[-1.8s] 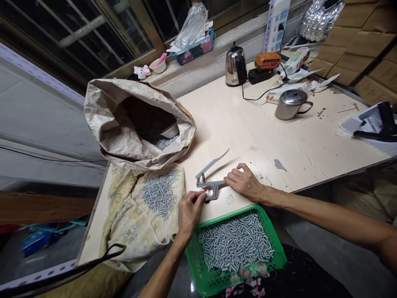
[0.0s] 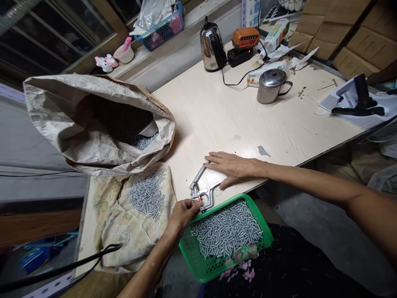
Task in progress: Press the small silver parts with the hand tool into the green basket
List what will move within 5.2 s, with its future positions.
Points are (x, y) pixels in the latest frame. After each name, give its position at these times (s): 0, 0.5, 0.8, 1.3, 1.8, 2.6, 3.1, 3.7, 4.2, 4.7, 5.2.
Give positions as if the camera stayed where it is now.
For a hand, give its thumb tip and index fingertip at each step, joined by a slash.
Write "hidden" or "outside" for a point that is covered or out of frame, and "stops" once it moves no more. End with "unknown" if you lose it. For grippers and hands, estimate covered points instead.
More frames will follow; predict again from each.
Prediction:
silver hand press pliers: (204, 190) (206, 187) (211, 179) (211, 175) (200, 182) (199, 179) (198, 180) (200, 180) (202, 183) (204, 188) (208, 188)
small silver part: hidden hidden hidden hidden hidden hidden (186, 189) (194, 191) (196, 193) (200, 199) (203, 198)
left hand: (205, 201)/(201, 210) (204, 192)/(200, 190) (214, 185)/(212, 169) (211, 178)/(209, 172) (197, 193)/(191, 202) (157, 190)/(161, 194) (182, 189)/(183, 190) (195, 192)/(197, 194) (200, 194)/(198, 201) (207, 199)/(204, 207) (207, 198)/(205, 206)
right hand: (220, 189)/(204, 165) (217, 187)/(212, 175) (221, 186)/(216, 172) (214, 175)/(214, 170) (217, 178)/(216, 174) (218, 167)/(220, 171) (219, 168)/(222, 173) (221, 169)/(225, 175) (220, 172)/(224, 175) (203, 159)/(205, 162) (212, 169)/(211, 162)

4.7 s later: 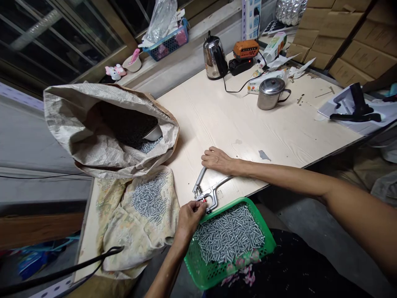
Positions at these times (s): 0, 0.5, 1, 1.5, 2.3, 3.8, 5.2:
silver hand press pliers: (207, 191) (210, 191) (209, 191) (215, 180) (204, 185) (204, 179) (208, 190)
small silver part: hidden hidden hidden hidden hidden (188, 187) (203, 201)
left hand: (209, 202)/(206, 210) (210, 202)/(207, 209) (209, 201)/(206, 209) (219, 185)/(216, 170) (197, 191)/(194, 199) (186, 188)/(187, 188) (212, 203)/(205, 210)
right hand: (206, 162)/(207, 166) (214, 172)/(213, 165) (225, 188)/(215, 169) (226, 186)/(221, 173) (221, 181)/(216, 172) (222, 170)/(224, 175) (220, 180)/(223, 180)

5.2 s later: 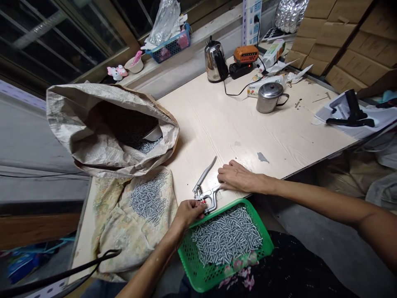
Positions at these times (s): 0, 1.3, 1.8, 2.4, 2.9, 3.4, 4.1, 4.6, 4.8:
silver hand press pliers: (207, 191) (209, 191) (213, 179) (204, 175) (199, 179) stops
left hand: (211, 204)/(204, 211) (207, 203)/(204, 211) (218, 186)/(216, 171) (202, 173)/(196, 164) (194, 188)/(191, 195) (165, 193)/(167, 196) (160, 186)/(162, 187) (191, 185)/(192, 189) (193, 186)/(194, 188)
right hand: (219, 181)/(222, 181) (228, 192)/(220, 174) (222, 187)/(218, 173) (216, 177)/(208, 161) (215, 176)/(216, 176) (216, 172)/(217, 174) stops

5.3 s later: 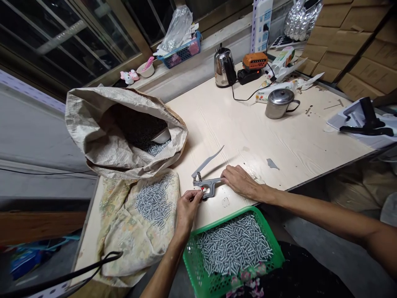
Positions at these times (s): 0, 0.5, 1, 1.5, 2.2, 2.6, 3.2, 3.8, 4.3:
silver hand press pliers: (207, 181) (210, 191) (212, 196) (212, 196) (214, 198) (216, 197) (216, 197) (220, 182) (212, 179)
small silver part: (202, 191) (206, 202) (209, 208) (209, 208) (209, 207) (211, 208) (211, 208) hidden hidden
left hand: (203, 191)/(203, 194) (212, 202)/(204, 211) (219, 208)/(211, 217) (218, 208)/(211, 219) (217, 209)/(211, 218) (216, 209)/(212, 217) (217, 209)/(211, 219) (222, 187)/(220, 175) (210, 178)/(205, 166)
right hand: (221, 178)/(224, 180) (222, 184)/(226, 183) (223, 188)/(226, 187) (223, 189)/(226, 187) (214, 173)/(215, 177) (232, 198)/(218, 169) (234, 197)/(226, 179) (227, 185)/(225, 176) (221, 181)/(214, 164)

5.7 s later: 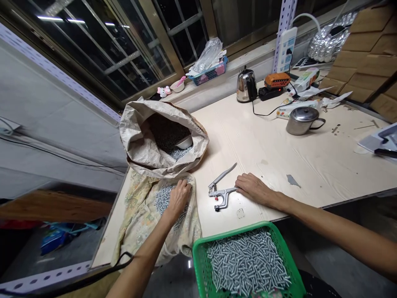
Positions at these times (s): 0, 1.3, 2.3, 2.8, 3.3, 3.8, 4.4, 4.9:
silver hand press pliers: (221, 190) (223, 193) (226, 205) (229, 208) (230, 208) (230, 206) (235, 191) (225, 192)
small silver part: hidden (216, 202) (221, 216) (221, 217) (222, 218) hidden hidden hidden
left hand: (188, 188)/(191, 192) (217, 202)/(217, 205) (226, 218)/(221, 227) (225, 219)/(222, 224) (225, 218)/(222, 225) (228, 214)/(223, 208) (236, 192)/(235, 189) (215, 191)/(212, 195)
right hand: (236, 189)/(239, 190) (241, 187)/(243, 193) (226, 181)/(228, 180) (234, 184)/(235, 183) (247, 215)/(235, 186) (246, 211)/(236, 192) (238, 190)/(240, 187) (244, 190)/(239, 176)

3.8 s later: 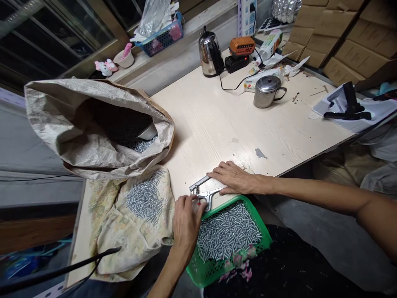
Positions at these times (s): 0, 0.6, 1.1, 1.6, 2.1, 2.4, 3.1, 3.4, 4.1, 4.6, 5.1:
silver hand press pliers: (204, 191) (209, 175) (198, 179) (199, 175) (197, 175) (196, 175) (195, 178) (196, 179) (201, 191) (200, 191) (208, 183)
small silver part: hidden hidden hidden hidden hidden hidden (189, 187) (190, 189) (196, 202) (196, 202) hidden
left hand: (203, 200)/(198, 195) (210, 176)/(209, 174) (188, 180)/(187, 185) (186, 200)/(186, 207) (158, 178)/(161, 180) (158, 178)/(163, 181) (189, 189)/(191, 189) (195, 189)/(192, 195) (203, 202)/(198, 207) (203, 201)/(198, 207) (213, 190)/(207, 172)
right hand: (220, 193)/(209, 177) (212, 174)/(214, 170) (216, 173)/(210, 160) (213, 169)/(216, 171) (212, 170)/(215, 172) (211, 171)/(213, 171) (211, 172)/(214, 177) (212, 171)/(216, 177) (206, 170)/(205, 167) (217, 189)/(206, 168) (220, 190)/(212, 174)

